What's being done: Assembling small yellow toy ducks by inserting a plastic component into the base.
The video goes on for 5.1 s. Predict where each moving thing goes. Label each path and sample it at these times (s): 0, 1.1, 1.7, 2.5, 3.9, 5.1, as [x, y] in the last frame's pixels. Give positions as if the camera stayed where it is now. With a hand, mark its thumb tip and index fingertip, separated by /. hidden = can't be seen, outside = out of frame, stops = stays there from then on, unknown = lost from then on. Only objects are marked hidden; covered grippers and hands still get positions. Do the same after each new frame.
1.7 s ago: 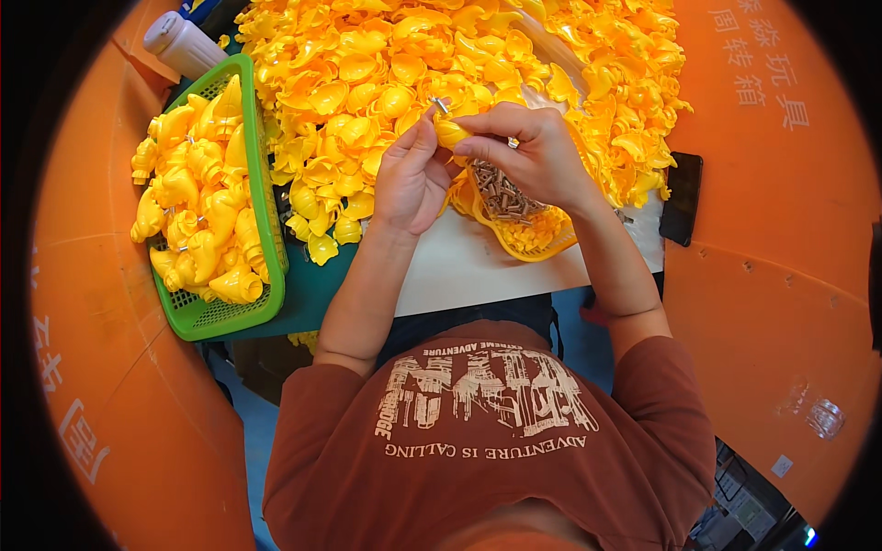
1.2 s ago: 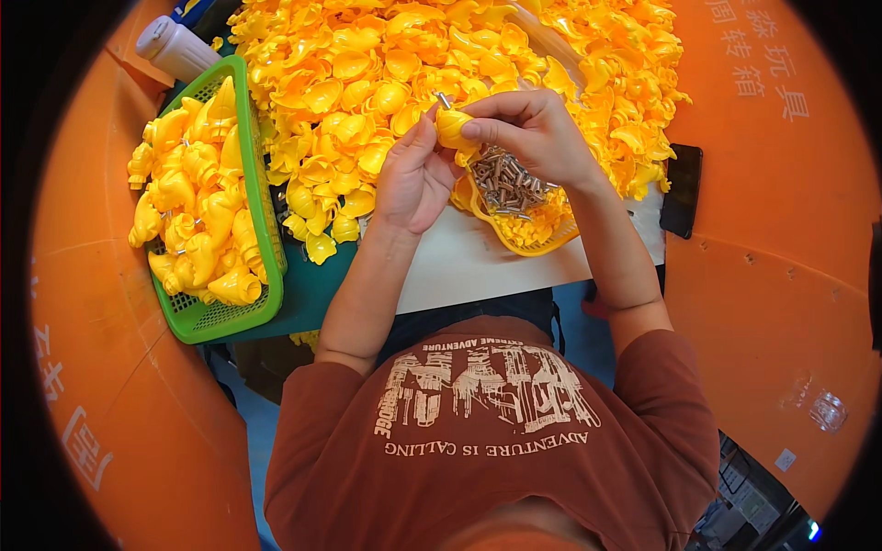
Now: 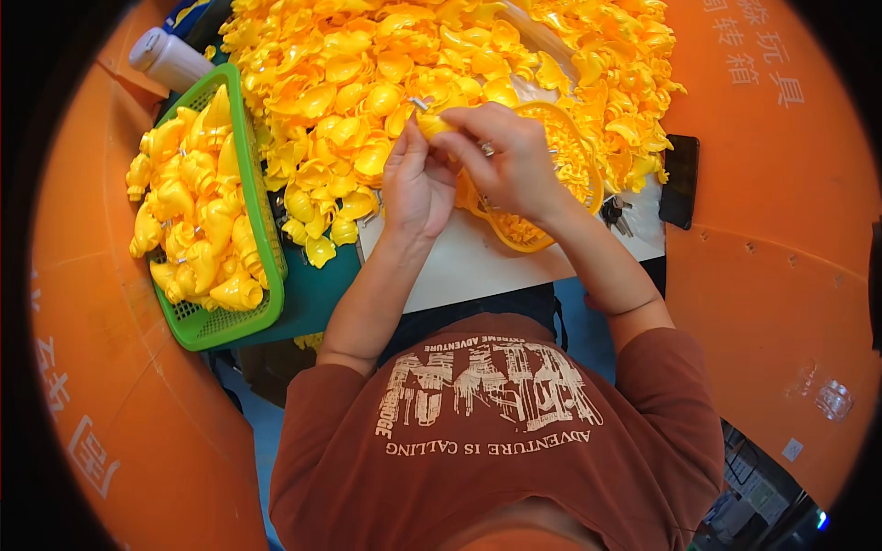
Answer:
yellow toy duck body with metal pin: [436, 128] [468, 148] [469, 149] [470, 151] [403, 111] [451, 136]
left hand: [407, 127]/[424, 108] [431, 129]/[469, 130] [438, 133]/[469, 124] [446, 142]/[465, 119] [369, 111]/[394, 99] [423, 131]/[434, 103]
right hand: [445, 137]/[447, 119] [539, 118]/[545, 111] [508, 125]/[514, 115] [497, 135]/[497, 122] [404, 44]/[416, 2] [464, 179]/[457, 110]

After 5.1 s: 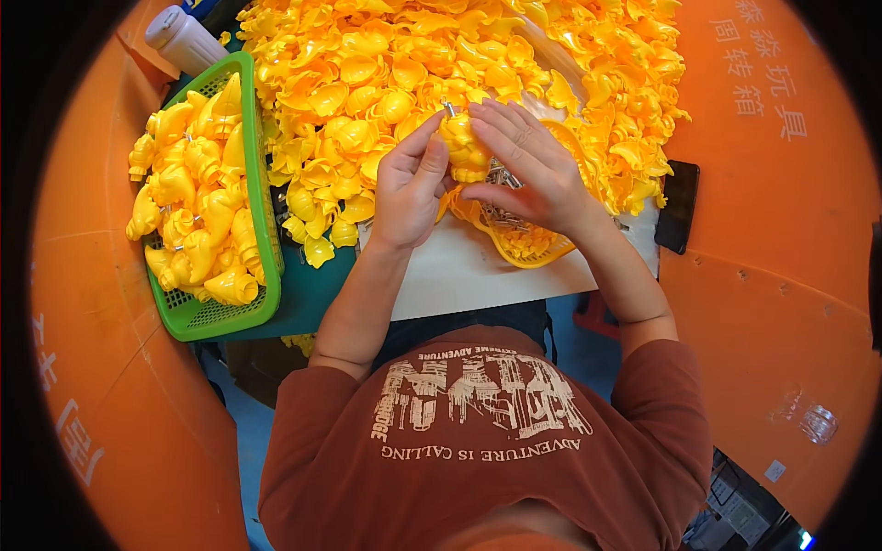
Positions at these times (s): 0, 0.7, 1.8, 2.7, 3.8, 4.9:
yellow toy duck body with metal pin: [464, 146] [479, 152] [487, 156] [447, 148] [480, 161] [200, 256]
left hand: [437, 138]/[450, 111] [477, 189]/[452, 118] [495, 197]/[464, 121] [447, 145]/[445, 123] [473, 193]/[460, 119] [298, 125]/[260, 108]
right hand: [473, 189]/[474, 121] [507, 128]/[480, 109] [509, 124]/[485, 108] [457, 185]/[462, 103] [512, 135]/[477, 136] [450, 188]/[448, 162]

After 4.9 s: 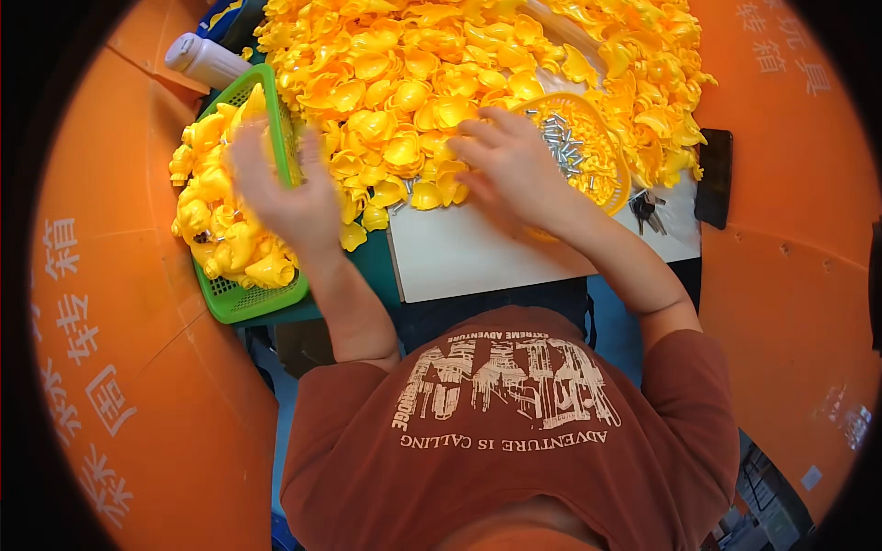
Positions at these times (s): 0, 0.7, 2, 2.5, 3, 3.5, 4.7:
yellow toy duck body shell: hidden hidden [482, 96] [477, 118] [495, 132] [492, 135] [495, 147]
small metal pin: hidden hidden hidden hidden hidden [514, 119] [478, 109]
left hand: [306, 128]/[270, 118] [290, 487]/[298, 501] [479, 100]/[463, 74] [466, 115]/[455, 104] [489, 131]/[483, 114] [485, 134]/[480, 120] [482, 126]/[497, 132]
right hand: [467, 171]/[462, 147] [483, 75]/[490, 60] [505, 96]/[505, 86] [539, 137]/[544, 130] [549, 122]/[545, 113] [521, 103]/[518, 99] [573, 118]/[576, 111]

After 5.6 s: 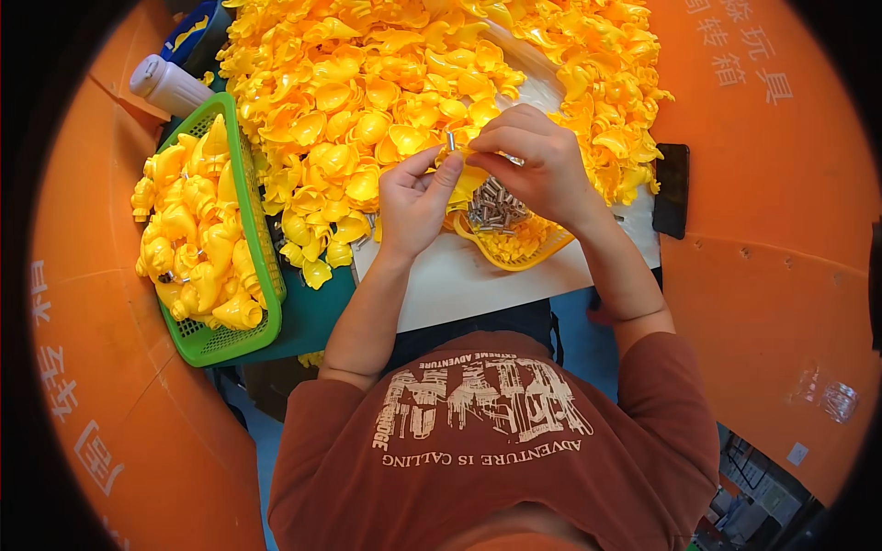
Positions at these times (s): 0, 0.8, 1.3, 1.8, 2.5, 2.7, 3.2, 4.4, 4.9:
yellow toy duck body shell: [462, 179] [459, 173] [361, 134] [353, 138] [357, 141] [362, 141] [405, 139] [412, 135] [415, 139]
small metal pin: [451, 142] [443, 139] [327, 118] [323, 120] [326, 118] [333, 119] [380, 119] [398, 109] [401, 113]
left hand: [456, 160]/[458, 148] [438, 152]/[450, 149] [334, 130]/[356, 126] [323, 130]/[347, 125] [327, 129]/[352, 127] [334, 127]/[358, 129] [385, 132]/[395, 122] [379, 133]/[403, 117] [382, 133]/[408, 122]
right hand: [480, 158]/[483, 146] [467, 150]/[466, 144] [426, 64]/[424, 50] [411, 88]/[404, 89] [431, 192]/[439, 178] [430, 182]/[436, 174] [406, 143]/[400, 137] [424, 144]/[420, 122] [427, 152]/[421, 130]

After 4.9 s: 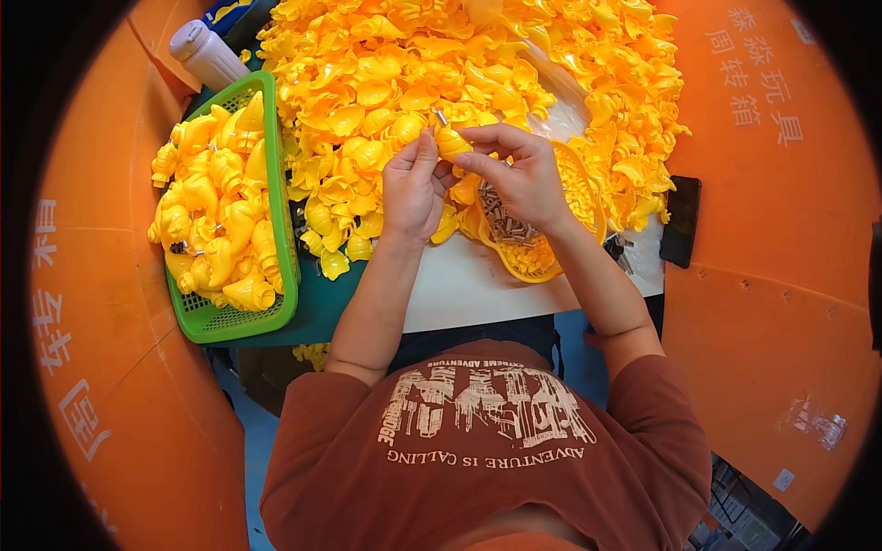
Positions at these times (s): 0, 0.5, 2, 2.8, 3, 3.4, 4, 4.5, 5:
yellow toy duck body shell: [452, 145] [449, 144] [463, 140] [467, 140] [465, 143] [466, 142] [467, 142] [472, 149] [478, 156]
small metal pin: [441, 118] [438, 115] [446, 118] [450, 120] [447, 121] [445, 121] [449, 118] [453, 129] [461, 142]
left hand: [421, 135]/[445, 128] [431, 139]/[450, 125] [438, 143]/[459, 132] [451, 147]/[449, 123] [453, 151]/[450, 128] [450, 150]/[449, 125] [451, 148]/[456, 129] [469, 161]/[460, 128] [481, 178]/[466, 130]
right hand: [464, 159]/[459, 137] [460, 154]/[459, 130] [483, 159]/[478, 119] [476, 171]/[481, 128] [475, 172]/[479, 128] [473, 172]/[476, 120] [476, 170]/[477, 121] [475, 178]/[481, 117] [508, 131]/[484, 116]

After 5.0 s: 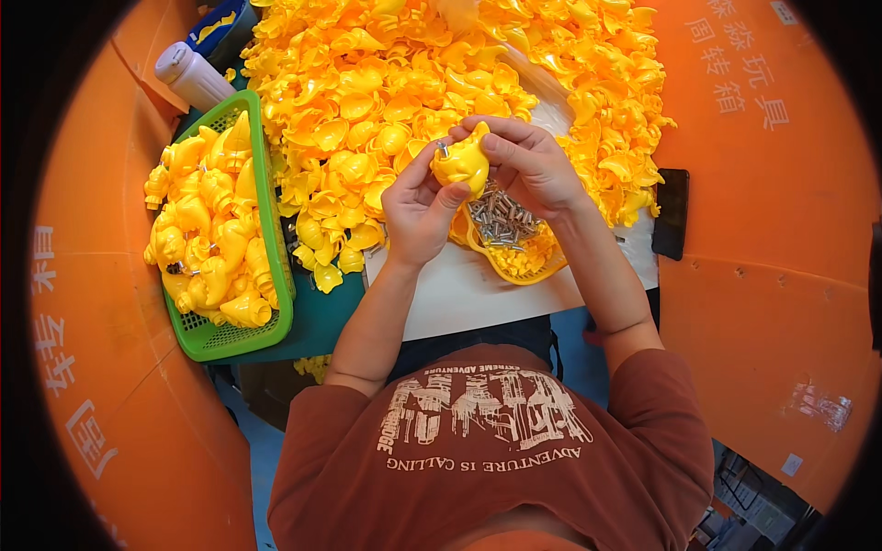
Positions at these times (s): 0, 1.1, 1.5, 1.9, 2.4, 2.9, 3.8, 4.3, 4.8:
yellow toy duck body shell: [462, 163] [467, 159] [466, 164] [446, 166] [430, 151] hidden hidden hidden hidden
small metal pin: [444, 150] [452, 148] [452, 146] [427, 154] [397, 145] hidden hidden hidden hidden
left hand: [466, 185]/[448, 137] [471, 183]/[445, 135] [474, 183]/[453, 138] [457, 170]/[448, 144] [405, 150]/[426, 137] [180, 180]/[149, 181] [417, 161]/[416, 148] [430, 168]/[427, 153] [433, 166]/[429, 150]
right hand: [490, 136]/[466, 123] [486, 129]/[469, 116] [486, 121]/[461, 130] [462, 133]/[456, 142] [431, 195]/[428, 148] [564, 125]/[571, 104] [568, 75]/[580, 57] [528, 102]/[529, 94] [461, 174]/[448, 140]

